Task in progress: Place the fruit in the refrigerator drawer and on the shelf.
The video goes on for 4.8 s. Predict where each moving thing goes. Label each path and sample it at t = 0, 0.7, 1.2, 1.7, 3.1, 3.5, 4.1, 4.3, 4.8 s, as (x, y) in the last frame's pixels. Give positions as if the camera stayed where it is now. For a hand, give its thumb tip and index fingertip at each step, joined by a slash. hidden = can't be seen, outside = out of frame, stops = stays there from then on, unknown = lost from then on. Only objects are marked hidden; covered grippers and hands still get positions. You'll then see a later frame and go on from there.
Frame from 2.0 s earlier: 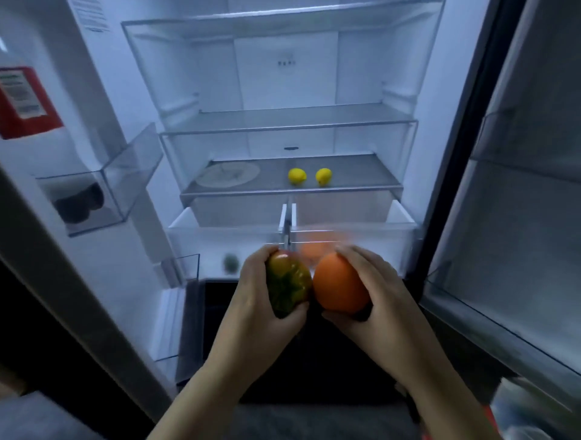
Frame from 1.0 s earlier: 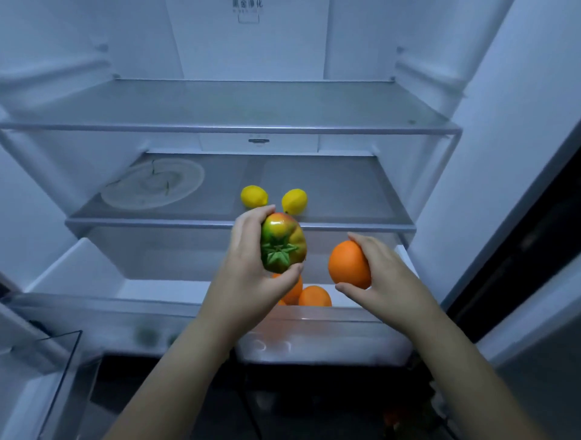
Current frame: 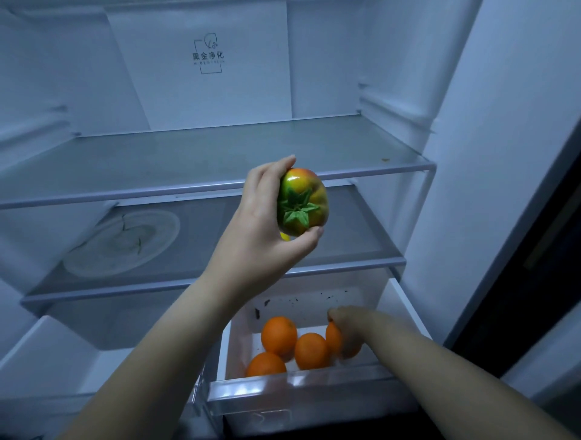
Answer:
red-green tomato: (302, 201) (309, 142) (312, 124) (324, 123) (344, 138) (344, 138) hidden hidden hidden
left hand: (321, 229)/(300, 159) (327, 167)/(296, 101) (329, 146)/(302, 89) (340, 132)/(312, 92) (295, 248)/(265, 207) (188, 421)/(128, 354) unknown
right hand: (341, 356)/(329, 316) (332, 325)/(323, 299) (330, 278)/(336, 243) (339, 285)/(341, 244) (333, 284)/(343, 255) (274, 317)/(273, 279) unknown

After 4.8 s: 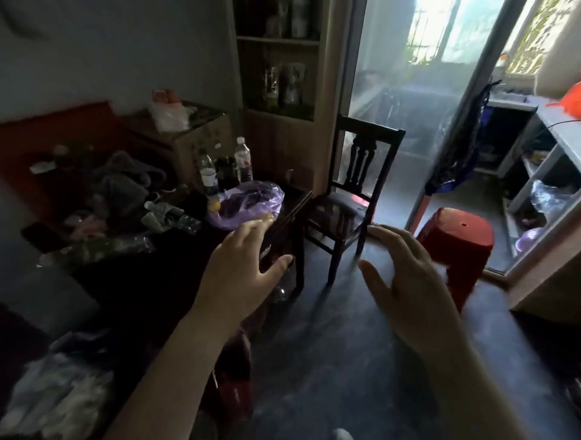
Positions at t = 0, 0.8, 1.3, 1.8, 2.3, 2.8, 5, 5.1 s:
yellow lemon: (214, 206) (214, 206) (214, 206) (214, 202) (214, 206) (218, 214) (564, 131) outside
yellow lemon: (267, 219) (267, 219) (267, 219) (262, 218) (264, 219) (264, 224) outside outside
left hand: (291, 255)/(274, 218) (251, 190)/(238, 180) (235, 197)/(230, 193) (228, 200)/(221, 193) (223, 203)/(217, 197) (221, 215)/(217, 202) (549, 175)/outside outside
right hand: (359, 263)/(367, 228) (272, 187)/(269, 177) (254, 193)/(251, 195) (257, 215)/(256, 212) (259, 211)/(261, 211) (255, 218)/(265, 220) outside outside

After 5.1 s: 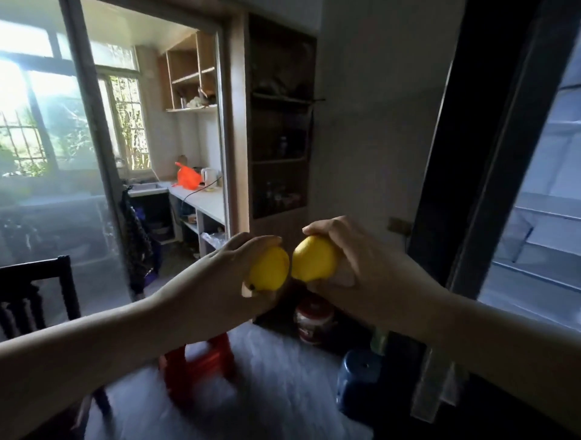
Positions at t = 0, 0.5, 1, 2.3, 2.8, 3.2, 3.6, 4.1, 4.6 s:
yellow lemon: (268, 268) outside outside outside outside outside stops
yellow lemon: (315, 259) outside outside outside outside outside stops
left hand: (281, 296)/(282, 234) outside outside outside outside/(578, 281) outside/(580, 264) outside/(573, 258) outside outside
right hand: (306, 290)/(303, 227) outside outside outside outside outside outside outside outside

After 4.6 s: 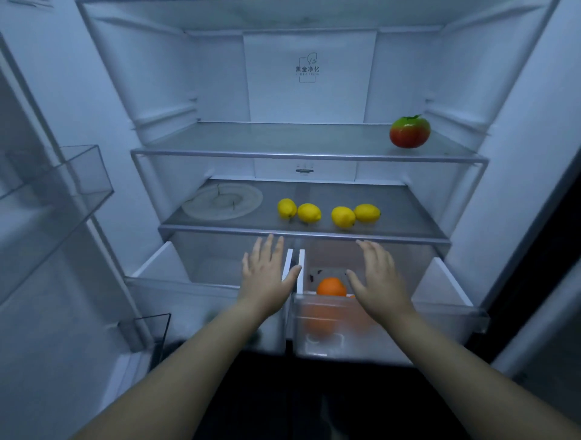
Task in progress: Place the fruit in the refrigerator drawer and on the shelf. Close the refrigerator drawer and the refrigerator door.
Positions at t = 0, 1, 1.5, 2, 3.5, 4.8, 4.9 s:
clear plastic fridge drawer: (209, 299) (208, 303) (208, 295) (218, 279) (236, 253) (238, 362) (238, 362)
clear plastic fridge drawer: (386, 313) (387, 316) (383, 305) (377, 292) (371, 267) (369, 276) (369, 276)
left hand: (296, 262)/(278, 234) (282, 331)/(270, 293) (291, 314)/(280, 276) (292, 294)/(281, 256) (294, 275)/(281, 250) outside/(181, 377) outside/(147, 432)
right hand: (350, 271)/(360, 244) (341, 345)/(341, 298) (340, 324)/(342, 283) (335, 302)/(338, 266) (328, 303)/(338, 264) (228, 410)/(219, 349) outside/(184, 399)

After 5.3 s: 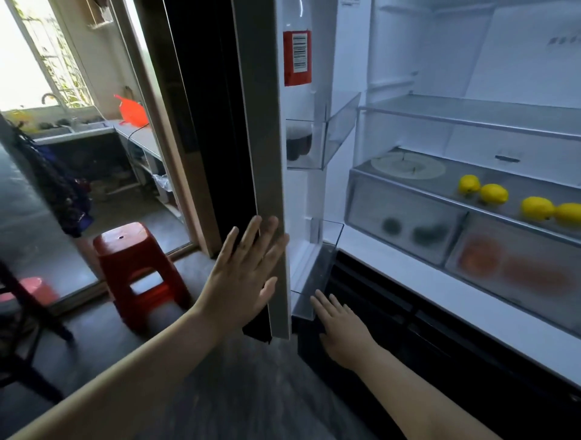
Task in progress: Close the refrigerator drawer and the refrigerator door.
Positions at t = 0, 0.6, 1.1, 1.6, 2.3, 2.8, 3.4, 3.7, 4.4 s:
black fridge door: (263, 163) (298, 161) (365, 151) (374, 125) (371, 128) (395, 168) stops
left hand: (273, 276)/(280, 230) (288, 269)/(293, 226) (337, 245)/(329, 193) (384, 223)/(394, 176) (412, 220)/(429, 169) (487, 283)/(524, 242) outside outside outside
right hand: (321, 327)/(314, 290) (339, 320)/(344, 277) (349, 284)/(365, 239) (393, 247)/(403, 213) (428, 228)/(444, 194) (517, 303)/(552, 272) outside outside outside

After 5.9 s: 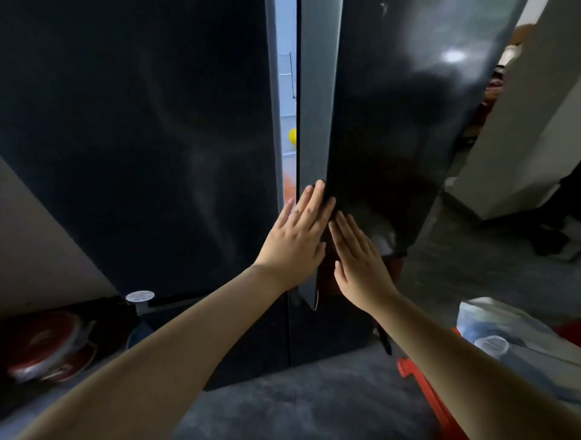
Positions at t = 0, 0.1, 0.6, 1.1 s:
black fridge door: (399, 136) (397, 130) (373, 115) (359, 114)
left hand: (322, 238)/(328, 198) (310, 230)/(319, 191) (289, 199)/(288, 160) (292, 196)/(291, 163)
right hand: (338, 264)/(335, 221) (336, 255)/(328, 214) (324, 213)/(323, 174) (326, 209)/(321, 173)

